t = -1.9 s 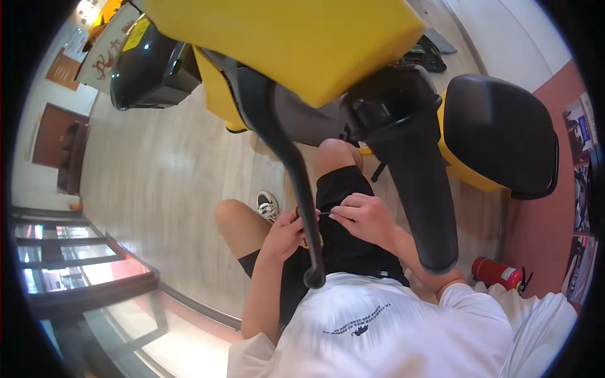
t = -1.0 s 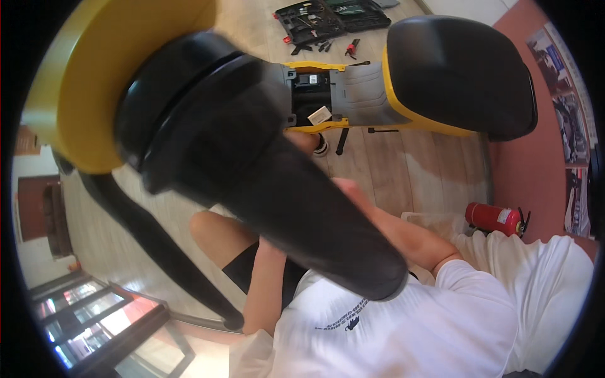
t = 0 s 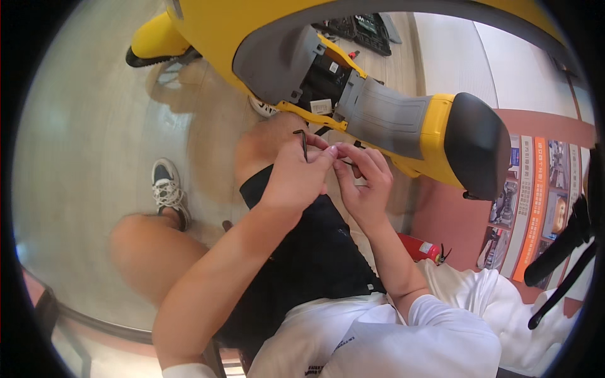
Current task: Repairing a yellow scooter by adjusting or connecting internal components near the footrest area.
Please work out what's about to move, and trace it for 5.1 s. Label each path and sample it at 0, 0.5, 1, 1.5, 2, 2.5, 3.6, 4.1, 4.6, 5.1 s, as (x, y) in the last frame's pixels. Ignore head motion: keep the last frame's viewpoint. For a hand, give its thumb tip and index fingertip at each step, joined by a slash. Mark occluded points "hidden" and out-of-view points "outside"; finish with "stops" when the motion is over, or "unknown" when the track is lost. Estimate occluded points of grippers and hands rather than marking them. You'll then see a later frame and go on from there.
larger black L-shaped hex key: (303, 143) (321, 146) (319, 150) (308, 149) (306, 153) (307, 148) (313, 122) (312, 126) (319, 127) (351, 119)
small thin hex key: (346, 163) (356, 161) (349, 161) (296, 112) (285, 106) hidden hidden (285, 104) (269, 108) (252, 113)
left hand: (335, 147)/(325, 147) (342, 148)/(338, 150) (333, 150)/(333, 154) (319, 147)/(323, 155) (316, 152)/(322, 164) (318, 149)/(322, 159) (323, 126)/(322, 135) (323, 128)/(324, 139) (328, 129)/(328, 139) (360, 133)/(354, 139)
right hand: (339, 161)/(340, 150) (346, 163)/(346, 151) (338, 162)/(340, 153) (296, 113)/(301, 109) (287, 107)/(289, 104) (287, 104)/(290, 97) (288, 105)/(287, 105) (288, 105)/(290, 104) (288, 110)/(288, 106) (266, 114)/(268, 113)

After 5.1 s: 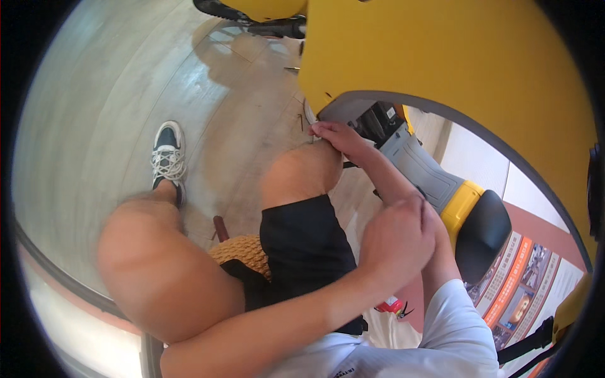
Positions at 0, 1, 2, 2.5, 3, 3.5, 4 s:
larger black L-shaped hex key: (421, 193) (349, 245) (346, 242) (391, 180) (340, 158) (347, 144) (347, 142)
small thin hex key: (302, 122) hidden hidden (308, 124) (369, 135) (352, 133) (347, 130)
left hand: (425, 211)/(413, 210) (372, 257)/(362, 258) (367, 247)/(361, 260) (404, 195)/(393, 203) (349, 158)/(346, 159) (355, 136)/(359, 140) (351, 131)/(356, 136)
right hand: (317, 130)/(316, 129) (293, 131)/(298, 129) (267, 117)/(268, 116) (298, 127)/(294, 118) (369, 135)/(372, 127) (355, 136)/(357, 127) (354, 127)/(355, 121)

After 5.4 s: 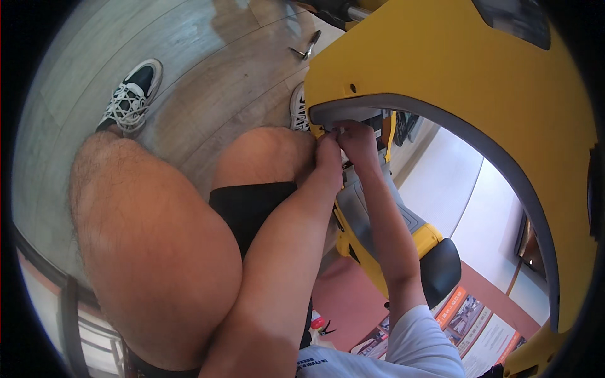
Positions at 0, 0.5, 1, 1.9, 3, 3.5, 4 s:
larger black L-shaped hex key: hidden hidden (318, 139) (326, 134) (327, 143) stops
left hand: (333, 133)/(339, 136) (330, 132)/(344, 133) (329, 133)/(338, 138) (340, 152)/(337, 148) (347, 147)/(344, 147) (342, 135)/(351, 136) (341, 142)/(346, 143)
right hand: (340, 136)/(336, 131) (335, 132)/(334, 129) (340, 130)/(333, 136) (344, 141)/(344, 134) (348, 149)/(342, 136) (348, 135)/(345, 137) (349, 146)/(346, 136)

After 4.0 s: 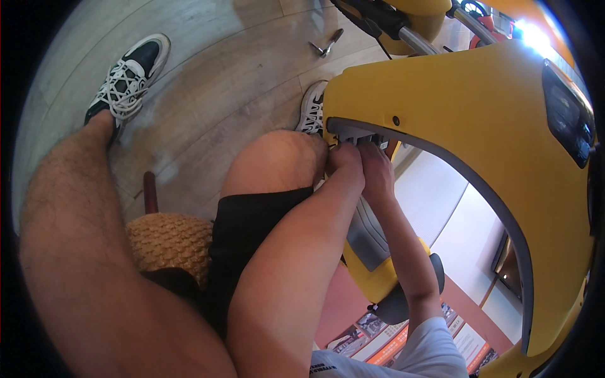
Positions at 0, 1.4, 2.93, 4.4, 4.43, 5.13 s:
larger black L-shaped hex key: (334, 147) (333, 146) hidden (219, 164) (218, 161) (187, 161)
left hand: (346, 150)/(349, 150) (342, 148)/(348, 149) (339, 159)/(329, 134) (226, 136)/(229, 153) (221, 134)/(225, 151) (195, 135)/(198, 146)
right hand: (359, 159)/(357, 149) (359, 142)/(349, 143) (324, 195)/(320, 190) (385, 251)/(432, 234) (419, 248)/(453, 239) (557, 285)/(539, 260)

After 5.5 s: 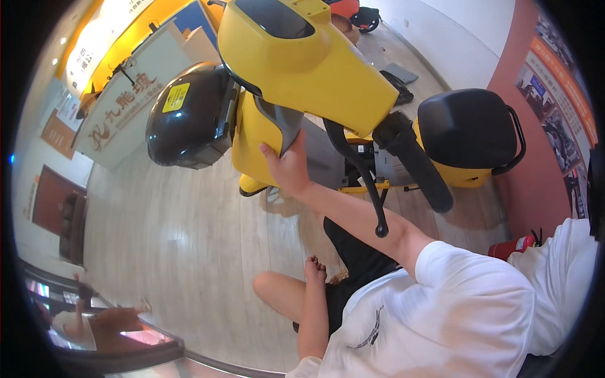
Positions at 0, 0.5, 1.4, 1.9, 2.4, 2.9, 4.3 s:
larger black L-shaped hex key: (316, 264) (315, 266) (320, 276) (307, 272) (291, 267) (324, 241) (336, 195)
left hand: (309, 256)/(313, 256) (306, 260)/(312, 259) (312, 268)/(318, 266) (313, 272)/(318, 267) (301, 268)/(304, 273) (334, 237)/(341, 249) (341, 193)/(350, 200)
right hand: (262, 148)/(284, 128) (290, 175)/(303, 152) (355, 202)/(353, 195) (369, 220)/(371, 221) (344, 209)/(343, 211) (340, 207)/(337, 200) (347, 203)/(342, 203)

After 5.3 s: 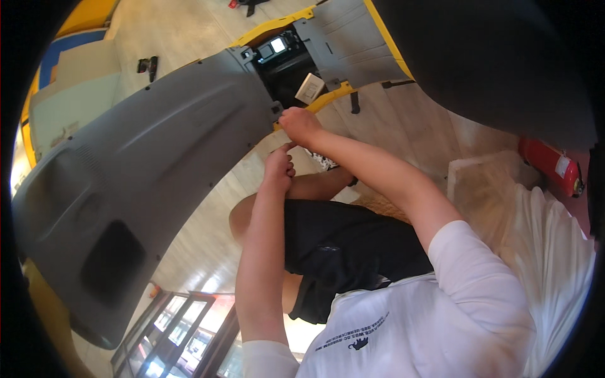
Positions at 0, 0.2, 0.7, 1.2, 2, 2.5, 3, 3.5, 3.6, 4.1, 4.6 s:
small thin hex key: hidden hidden hidden hidden (276, 136) (305, 101) (280, 116) (283, 102) (284, 100) (286, 92) (284, 104)
left hand: (287, 150)/(296, 142) (289, 146)/(291, 149) (290, 141)/(294, 143) (284, 136)/(292, 138) (270, 149)/(273, 146) (233, 131)/(234, 123) (266, 155)/(270, 149) (285, 155)/(290, 151) (294, 160)/(298, 156) (296, 128)/(303, 127) (302, 117)/(300, 104)
right hand: (285, 124)/(288, 124) (289, 134)/(289, 134) (286, 136)/(281, 131) (278, 126)/(273, 119) (284, 144)/(284, 143) (298, 102)/(292, 100) (265, 117)/(264, 112) (283, 125)/(282, 118) (294, 126)/(294, 121) (278, 95)/(280, 88) (280, 107)/(279, 101)

